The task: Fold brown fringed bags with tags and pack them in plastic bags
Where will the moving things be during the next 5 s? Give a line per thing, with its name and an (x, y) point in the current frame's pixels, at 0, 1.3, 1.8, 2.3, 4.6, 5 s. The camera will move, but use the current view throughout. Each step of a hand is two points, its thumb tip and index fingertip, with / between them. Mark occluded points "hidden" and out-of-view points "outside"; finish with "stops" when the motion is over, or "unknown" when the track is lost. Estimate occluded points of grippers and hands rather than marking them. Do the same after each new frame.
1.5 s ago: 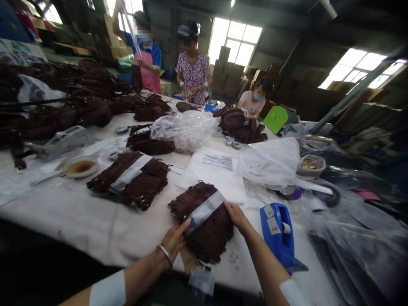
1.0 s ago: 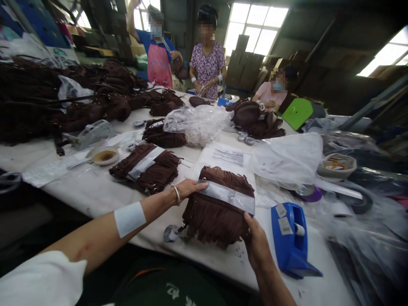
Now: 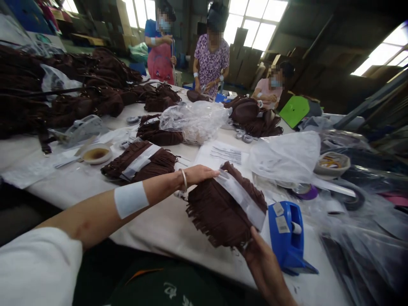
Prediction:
brown fringed bag with tag: (226, 207) (213, 210) (212, 209) (213, 210) (207, 217) (213, 210)
left hand: (222, 176)/(219, 183) (201, 236)/(212, 227) (223, 248)/(227, 242) (226, 251)/(225, 250) (214, 228)/(213, 224) (230, 233)/(230, 232)
right hand: (253, 226)/(244, 218) (238, 265)/(247, 242) (249, 269)/(249, 250) (246, 273)/(252, 251) (207, 231)/(207, 221) (233, 229)/(234, 222)

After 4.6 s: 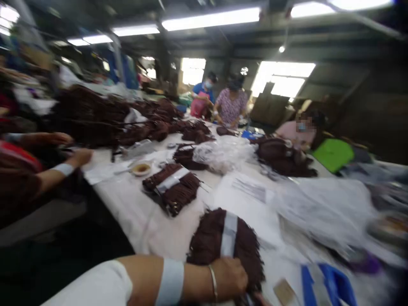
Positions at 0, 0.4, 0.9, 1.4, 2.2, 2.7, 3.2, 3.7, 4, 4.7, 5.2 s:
brown fringed bag with tag: (226, 248) (244, 245) (251, 251) (246, 249) (237, 242) (236, 240) (233, 232) (232, 232) (231, 232) (236, 228) (233, 223)
left hand: (233, 264)/(231, 259) (251, 278)/(251, 276) (256, 296)/(256, 292) (244, 292)/(252, 294) (213, 261)/(221, 238) (218, 249)/(224, 235) (214, 237)/(221, 223) (224, 233)/(227, 217) (217, 222)/(214, 204) (222, 212)/(222, 203) (238, 204)/(240, 202)
right hand: (224, 264)/(226, 254) (254, 275)/(257, 267) (262, 289)/(263, 279) (284, 288)/(301, 289) (266, 275)/(277, 264) (248, 269)/(255, 256) (222, 267)/(231, 242) (233, 243)/(245, 231) (248, 243)/(262, 236) (247, 235)/(256, 224) (242, 226)/(244, 215)

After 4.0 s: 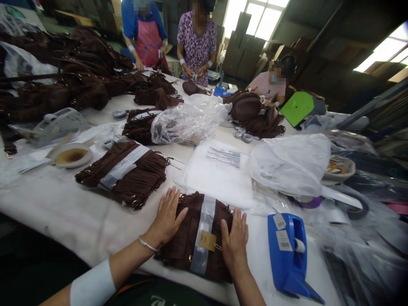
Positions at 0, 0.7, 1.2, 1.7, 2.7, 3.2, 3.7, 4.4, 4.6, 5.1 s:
brown fringed bag with tag: (201, 235) (207, 229) (202, 225) (210, 224) stops
translucent plastic bag with printed text: (218, 170) (218, 170) (218, 170) (220, 167) (223, 168) (225, 168) (224, 167) (218, 173) (216, 173) (213, 186)
left hand: (187, 208)/(182, 189) (192, 196)/(192, 183) (210, 181)/(212, 176) (213, 183)/(214, 180) (216, 177)/(215, 180) (216, 161)/(211, 167) (221, 183)/(216, 181) (198, 180)/(197, 183) unknown
right hand: (222, 220)/(236, 207) (221, 213)/(229, 198) (216, 205)/(217, 192) (227, 183)/(226, 184) (232, 175)/(227, 178) (234, 181)/(231, 188) (245, 188)/(238, 181) (234, 201)/(227, 201) (229, 200)/(221, 203) (237, 222)/(228, 218)

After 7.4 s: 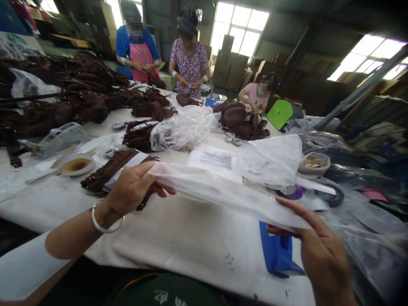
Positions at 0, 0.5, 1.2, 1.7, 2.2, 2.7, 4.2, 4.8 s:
brown fringed bag with tag: (207, 219) (204, 227) (204, 226) (206, 216) (205, 208) (198, 208) stops
translucent plastic bag with printed text: (220, 192) (200, 249) (197, 242) (205, 223) (213, 176) (229, 157) (239, 210) (233, 213)
left hand: (164, 172)/(171, 175) (139, 274)/(156, 248) (181, 191)/(179, 187) (181, 172)/(181, 174) (184, 127)/(184, 128) (230, 192)/(236, 191) (202, 194)/(201, 199) (213, 235)/(206, 240)

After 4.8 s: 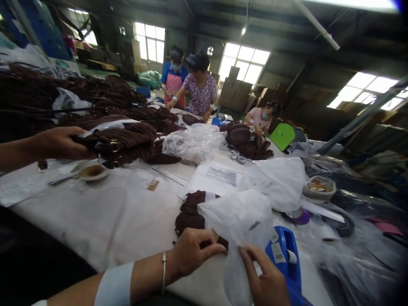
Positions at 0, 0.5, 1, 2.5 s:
translucent plastic bag with printed text: (241, 231) (225, 188) (229, 210) (219, 204)
left hand: (221, 251)/(214, 257) (212, 209)/(217, 203) (207, 191)/(206, 189) (199, 209)/(199, 214)

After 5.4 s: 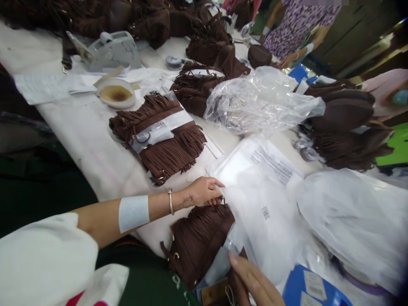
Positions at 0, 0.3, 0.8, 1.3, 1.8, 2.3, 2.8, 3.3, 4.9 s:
brown fringed bag with tag: (210, 253) (209, 252) (207, 252) (205, 252) (206, 248) (218, 265) (226, 294) (226, 294) outside
translucent plastic bag with printed text: (261, 223) (262, 220) (262, 220) (262, 220) (262, 220) (271, 212) (248, 218) (233, 236) (355, 287)
left hand: (225, 195)/(226, 189) (212, 193)/(214, 192) (204, 227)/(209, 226) (204, 216)/(208, 214) (199, 190)/(209, 194) (236, 203)/(230, 202) (194, 211)/(200, 203) (178, 238)/(183, 232) unknown
right hand: (238, 272)/(235, 257) (231, 218)/(232, 205) (232, 223)/(233, 216) (232, 226)/(233, 220) (233, 223)/(234, 212) (255, 266)/(274, 251) (271, 294)/(265, 274) outside/(243, 293) unknown

